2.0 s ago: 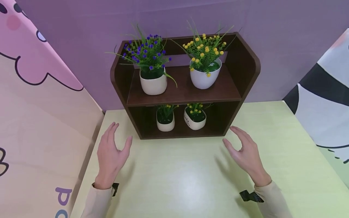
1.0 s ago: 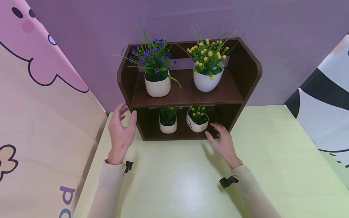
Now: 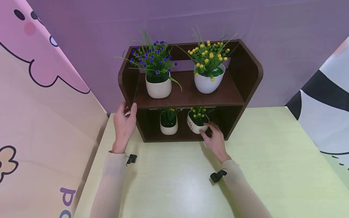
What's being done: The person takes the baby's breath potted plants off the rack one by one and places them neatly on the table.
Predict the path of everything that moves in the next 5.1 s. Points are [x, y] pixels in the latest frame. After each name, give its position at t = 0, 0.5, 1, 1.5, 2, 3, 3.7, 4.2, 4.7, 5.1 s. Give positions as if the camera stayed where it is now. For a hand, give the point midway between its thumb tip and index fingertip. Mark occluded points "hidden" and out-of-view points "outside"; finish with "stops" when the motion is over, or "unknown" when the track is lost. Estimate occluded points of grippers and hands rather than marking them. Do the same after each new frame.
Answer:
yellow flowers in oval cream pot lettered 'Life': [198, 120] [198, 121] [204, 123] [212, 129] [225, 137] [271, 143] [288, 149] [286, 151] [290, 158] [290, 158]
right hand: [207, 127] [208, 127] [213, 130] [222, 139] [237, 147] [279, 153] [293, 158] [293, 160] [305, 153] [307, 144]

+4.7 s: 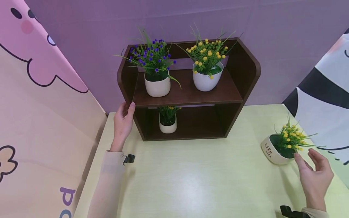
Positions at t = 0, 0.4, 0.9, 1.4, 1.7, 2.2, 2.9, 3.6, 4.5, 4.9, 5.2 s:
right hand: [302, 149] [304, 140] [291, 132] [279, 125] [271, 120] [255, 110] [236, 95] [225, 83] [220, 78] [220, 79] [222, 80]

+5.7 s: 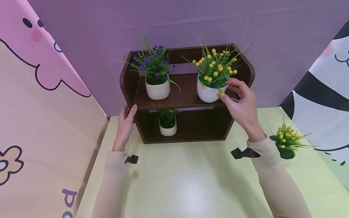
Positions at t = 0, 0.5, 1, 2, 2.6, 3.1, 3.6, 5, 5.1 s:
yellow flowers in round white pot: [213, 78] [219, 90] [222, 103] [230, 128] [235, 136] [238, 141] [240, 144] stops
right hand: [227, 89] [233, 101] [237, 114] [244, 137] [248, 146] [250, 150] [252, 154] [266, 133] [263, 131]

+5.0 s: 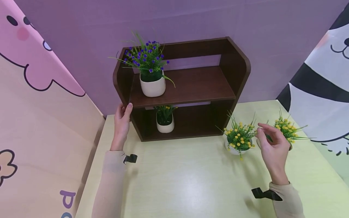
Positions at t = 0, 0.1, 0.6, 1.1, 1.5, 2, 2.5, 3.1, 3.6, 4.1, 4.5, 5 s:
left hand: [138, 104] [138, 104] [138, 104] [137, 107] [139, 111] [142, 118] [147, 128] [161, 135] [163, 131] [167, 128] [170, 126] [172, 126]
right hand: [263, 126] [260, 124] [253, 111] [248, 100] [244, 91] [241, 85] [237, 85] [236, 87] stops

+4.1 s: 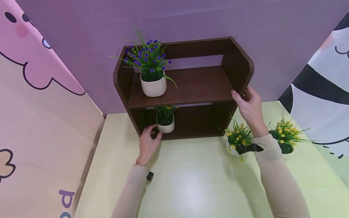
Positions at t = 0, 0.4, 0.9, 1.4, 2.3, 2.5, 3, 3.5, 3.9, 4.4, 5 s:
small yellow flowers in oval cream pot: [166, 119] [166, 119] [166, 119] [166, 119] [174, 123] [177, 125] [189, 130] [196, 135] [199, 139] stops
left hand: [167, 128] [170, 127] [173, 126] [172, 127] [179, 134] [182, 136] [192, 143] [200, 150] [204, 154] [204, 153] [199, 149]

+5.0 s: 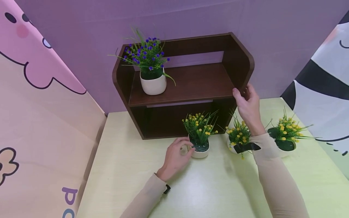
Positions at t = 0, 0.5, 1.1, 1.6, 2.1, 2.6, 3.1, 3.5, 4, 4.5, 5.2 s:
purple flowers in cream pot: [152, 68] [152, 68] [152, 68] [152, 68] [152, 68] [152, 68] [151, 68] [151, 68] [150, 70] [149, 78] [152, 92]
left hand: [200, 146] [188, 136] [178, 124] [164, 107] [160, 92] [158, 84] [159, 81] [160, 83] [159, 86] [158, 96] [159, 110]

